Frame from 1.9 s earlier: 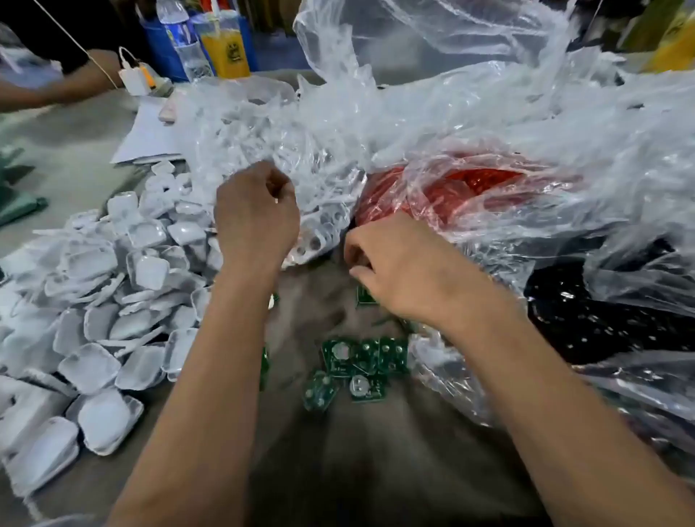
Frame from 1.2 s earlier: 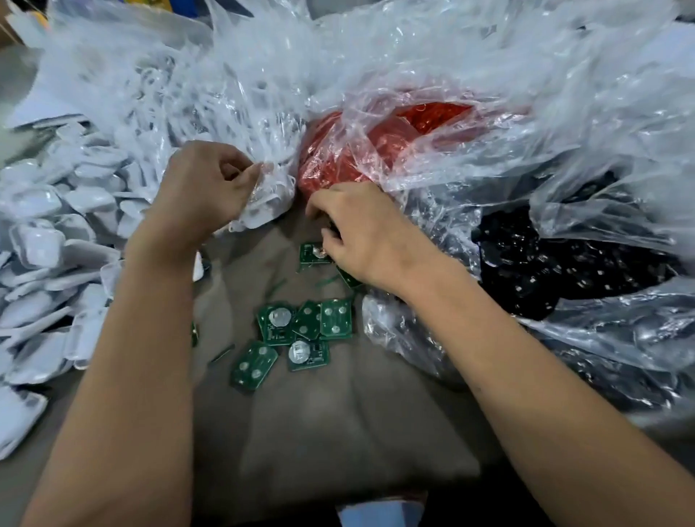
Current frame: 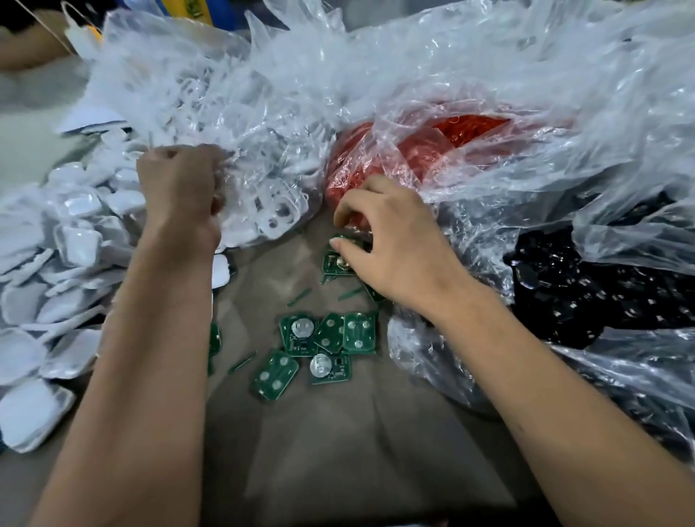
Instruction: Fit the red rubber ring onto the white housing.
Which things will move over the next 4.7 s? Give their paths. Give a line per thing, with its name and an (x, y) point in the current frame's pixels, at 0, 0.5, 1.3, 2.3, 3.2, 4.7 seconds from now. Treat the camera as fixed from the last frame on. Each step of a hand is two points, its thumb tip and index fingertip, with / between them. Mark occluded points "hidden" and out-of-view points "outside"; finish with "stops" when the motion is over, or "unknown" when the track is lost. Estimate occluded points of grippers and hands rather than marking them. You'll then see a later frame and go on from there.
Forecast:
white plastic housing with two holes: hidden (161, 106) (379, 226) (335, 212) (331, 204) (337, 195)
red rubber ring: hidden hidden hidden (376, 202) (367, 187) (381, 179)
green circuit board: (352, 240) (349, 242) hidden (339, 248) stops
left hand: (222, 155)/(213, 154) (164, 99)/(171, 110) (367, 207)/(367, 211) (364, 206)/(367, 197) (357, 183)/(360, 176) (334, 175)/(345, 177)
right hand: (329, 243)/(340, 224) (324, 230)/(329, 214) (455, 143)/(440, 134) (381, 204)/(388, 199) (381, 170)/(370, 169) (385, 178)/(383, 163)

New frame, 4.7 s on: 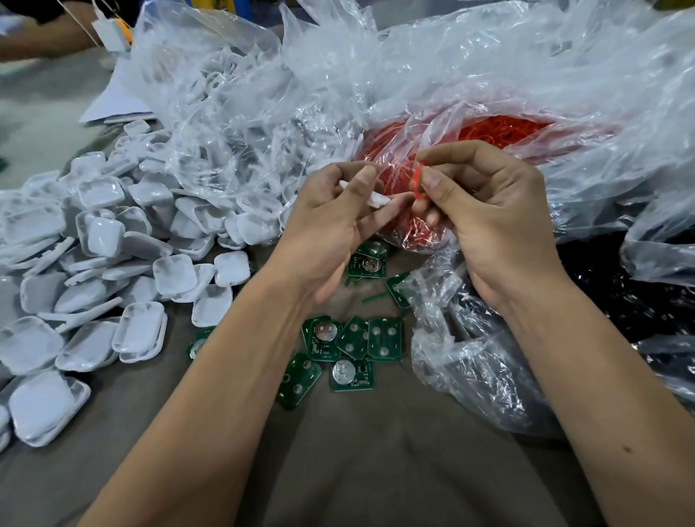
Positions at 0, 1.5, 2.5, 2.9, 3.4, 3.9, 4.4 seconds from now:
white plastic housing with two holes: (367, 196) (388, 206) (400, 200) (398, 200) (397, 199) (396, 206) (398, 213)
red rubber ring: (417, 180) (399, 192) (405, 193) (402, 196) (401, 191) (398, 195) (400, 200)
left hand: (365, 174)/(376, 177) (378, 197)/(374, 192) (399, 221)/(398, 186) (398, 221)/(397, 186) (389, 189)/(394, 182) (388, 187)/(395, 184) (378, 193)/(397, 186)
right hand: (421, 180)/(421, 164) (412, 184)/(417, 179) (414, 183)/(418, 181) (411, 189)/(415, 185) (406, 194)/(415, 192) stops

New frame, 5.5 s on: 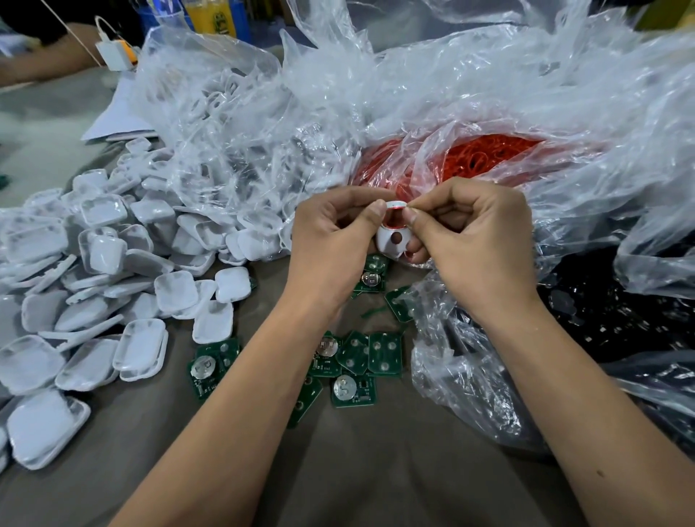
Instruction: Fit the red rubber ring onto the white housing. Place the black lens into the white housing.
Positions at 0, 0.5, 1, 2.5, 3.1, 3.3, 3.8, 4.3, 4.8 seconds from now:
white plastic housing with two holes: (394, 229) (396, 217) (394, 221) (391, 218) (390, 225) (394, 228) (371, 218) (369, 213) (367, 210)
red rubber ring: (395, 216) (400, 214) (394, 209) (390, 207) (387, 215) (392, 217) (378, 220) (379, 213) (375, 213)
black oval lens: hidden hidden hidden hidden hidden hidden (417, 196) (404, 204) (402, 208)
left hand: (381, 207)/(392, 203) (396, 221)/(397, 200) (387, 207)/(397, 194) (390, 225)/(385, 201) (414, 256)/(384, 213) (412, 258)/(387, 213) (351, 199)/(373, 224) (360, 218)/(368, 204) (364, 219)/(364, 208)
right hand: (407, 214)/(412, 215) (411, 215)/(411, 216) (402, 212)/(409, 202) (462, 241)/(490, 271) (513, 294)/(501, 262) (508, 295)/(511, 257) (414, 192)/(420, 186) (405, 211)/(409, 191) (399, 219)/(405, 203)

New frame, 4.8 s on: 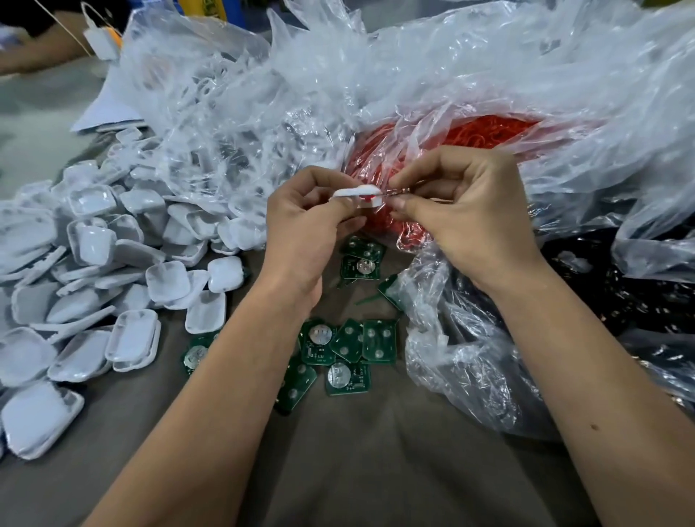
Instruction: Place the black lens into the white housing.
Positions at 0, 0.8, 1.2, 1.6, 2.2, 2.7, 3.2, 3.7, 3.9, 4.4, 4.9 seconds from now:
white plastic housing with two holes: (358, 196) (347, 186) (366, 195) (379, 200) (382, 204) (379, 197) (384, 189) (376, 172) (375, 177) (391, 177) (398, 174)
red rubber ring: (367, 199) (355, 181) (375, 196) (386, 199) (393, 204) (385, 196) hidden hidden hidden hidden hidden
black oval lens: (394, 193) (395, 188) (380, 197) (386, 199) (393, 204) (385, 196) hidden hidden hidden (392, 178) (401, 179)
left hand: (356, 205)/(355, 194) (342, 196)/(338, 166) (359, 193)/(359, 176) (371, 201)/(370, 192) (372, 198)/(374, 191) (370, 189)/(368, 183) (372, 178)/(383, 184) (365, 173)/(384, 174) (368, 176)/(384, 174) (377, 173)/(396, 166) (380, 169)/(405, 164)
right hand: (391, 205)/(397, 187) (398, 202)/(410, 178) (394, 203)/(392, 181) (388, 196)/(397, 183) (388, 209)/(398, 181) (392, 196)/(399, 170) (384, 205)/(380, 165) (386, 188)/(393, 151) (383, 196)/(387, 158) (394, 150)/(398, 159) (572, 40)/(568, 46)

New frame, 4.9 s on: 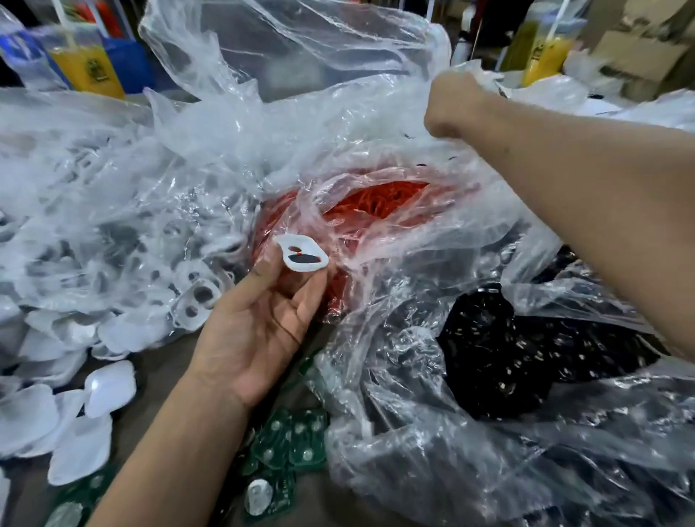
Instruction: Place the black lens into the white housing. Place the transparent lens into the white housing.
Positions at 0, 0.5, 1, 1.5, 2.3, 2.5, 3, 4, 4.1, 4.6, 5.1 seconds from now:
white plastic housing with two holes: (302, 253) (301, 250) (293, 243) (250, 270) (270, 285) (278, 290) (283, 298) (290, 299) (292, 300) (295, 296) (297, 293)
black oval lens: (305, 259) (305, 256) (296, 247) (249, 278) (266, 294) (274, 300) (283, 304) (287, 308) (288, 308) (292, 307) (293, 302)
small round whitish button: hidden hidden hidden (280, 232) (289, 266) (289, 270) (282, 285) (296, 290) (296, 289) (299, 285) (302, 281)
left hand: (282, 251)/(307, 243) (282, 249)/(306, 240) (275, 243)/(294, 227) (233, 264)/(272, 255) (254, 281)/(278, 271) (264, 286)/(286, 277) (270, 290)/(297, 279) (277, 287)/(301, 281) (282, 293)/(301, 284) (288, 307)/(300, 289) (266, 269)/(302, 277)
right hand: (446, 110)/(444, 114) (444, 134)/(437, 126) (435, 92)/(435, 93) (286, 246)/(282, 230) (295, 270)/(296, 258) (294, 274)/(298, 264) (290, 282)/(282, 277) (297, 291)/(302, 277) (295, 290)/(303, 277) (299, 284)/(304, 277) (302, 287)/(306, 276)

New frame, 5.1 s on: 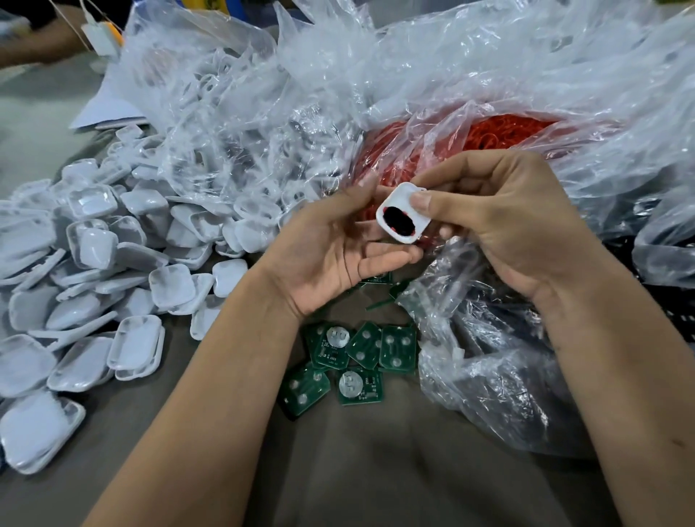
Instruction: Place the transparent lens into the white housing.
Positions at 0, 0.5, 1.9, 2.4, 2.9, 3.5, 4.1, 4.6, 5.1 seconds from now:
white plastic housing with two holes: (404, 213) (396, 191) (375, 169) (376, 171) (363, 175) (358, 189) (378, 191) (392, 196) (396, 198)
black oval lens: (399, 222) (396, 201) (377, 177) (380, 179) (366, 183) (362, 197) (382, 202) (396, 206) (401, 208)
small round whitish button: (410, 201) hidden (370, 161) (373, 164) (360, 168) (355, 182) (374, 185) hidden hidden
translucent rectangular lens: hidden hidden hidden hidden (411, 116) (413, 161) (401, 179) (395, 196) (398, 199)
left hand: (378, 185)/(408, 200) (390, 181)/(427, 181) (359, 160)/(393, 159) (362, 165)/(393, 160) (349, 172)/(376, 162) (346, 187)/(365, 172) (370, 197)/(388, 172) (380, 201)/(401, 173) (384, 204)/(405, 171)
right hand: (413, 206)/(417, 196) (397, 185)/(400, 164) (388, 101)/(373, 110) (385, 72)/(383, 71) (422, 109)/(424, 110) (410, 174)/(421, 179) (408, 174)/(417, 144) (391, 179)/(403, 174) (392, 180)/(414, 167)

